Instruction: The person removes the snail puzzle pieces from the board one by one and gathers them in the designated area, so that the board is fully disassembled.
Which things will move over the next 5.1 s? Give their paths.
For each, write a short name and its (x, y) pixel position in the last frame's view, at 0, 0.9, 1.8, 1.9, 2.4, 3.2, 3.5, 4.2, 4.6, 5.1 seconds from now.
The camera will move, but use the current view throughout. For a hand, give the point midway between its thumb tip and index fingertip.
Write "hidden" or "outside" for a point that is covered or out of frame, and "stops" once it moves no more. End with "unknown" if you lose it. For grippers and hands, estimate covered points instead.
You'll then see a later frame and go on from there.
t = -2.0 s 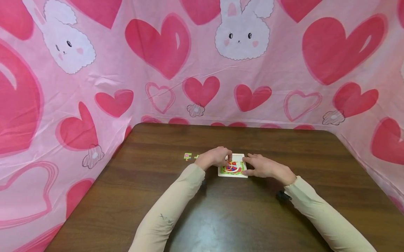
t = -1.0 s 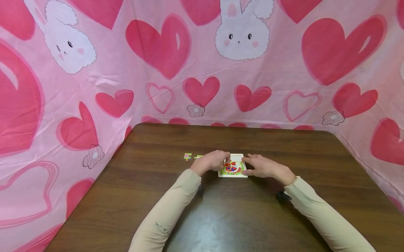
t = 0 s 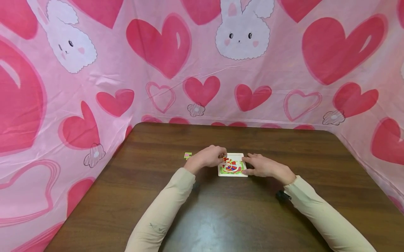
green and red snail-shell edge puzzle piece: (224, 159) (206, 155) (188, 158) (188, 159) (187, 164) stops
left hand: (225, 160) (206, 155) (187, 158) (187, 159) (186, 164) (191, 158) (198, 156) (219, 155) (227, 155) (233, 160)

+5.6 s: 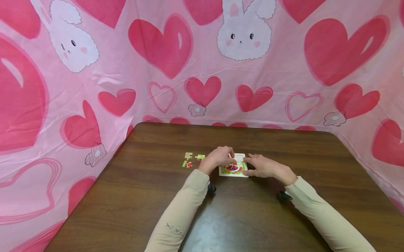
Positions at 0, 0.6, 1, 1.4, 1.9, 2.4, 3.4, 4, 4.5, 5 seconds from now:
red multicolored snail-shell center puzzle piece: (233, 165) (233, 164) (233, 164) (234, 165) (234, 164) (234, 164) (219, 164) (209, 164) (200, 165) (199, 166)
left hand: (235, 161) (232, 165) (235, 163) (236, 162) (237, 159) (238, 160) (221, 159) (209, 159) (202, 160) (199, 161)

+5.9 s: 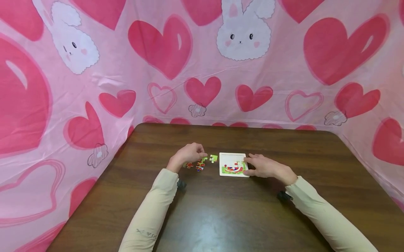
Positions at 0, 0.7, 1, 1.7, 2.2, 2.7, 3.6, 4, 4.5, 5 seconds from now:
green and white edge puzzle piece: (241, 165) (241, 165) (241, 165) (241, 165) (241, 165) (241, 163) (232, 160) (224, 161) (216, 163) (212, 167)
left hand: (205, 158) (229, 155) (237, 159) (240, 165) (240, 165) (240, 163) (230, 159) (222, 160) (213, 162) (210, 165)

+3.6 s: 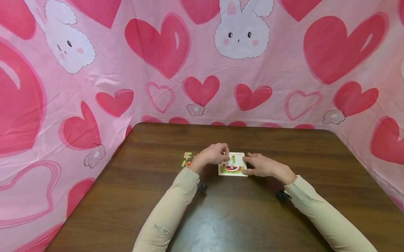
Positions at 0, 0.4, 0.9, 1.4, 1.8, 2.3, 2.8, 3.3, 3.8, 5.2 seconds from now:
green and white edge puzzle piece: (231, 160) (222, 161) (214, 163) (210, 166) stops
left hand: (229, 159) (220, 160) (211, 162) (208, 165) (209, 162) (217, 158) (225, 164) (226, 169) (227, 169) (221, 166)

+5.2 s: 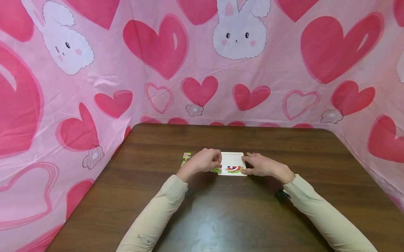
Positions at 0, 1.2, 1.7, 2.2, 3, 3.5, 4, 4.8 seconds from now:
green corner puzzle piece with red markings: (217, 170) (189, 174) (182, 174) stops
left hand: (220, 165) (189, 170) (183, 170) (184, 169) (205, 162) (218, 164) (227, 167) (230, 171)

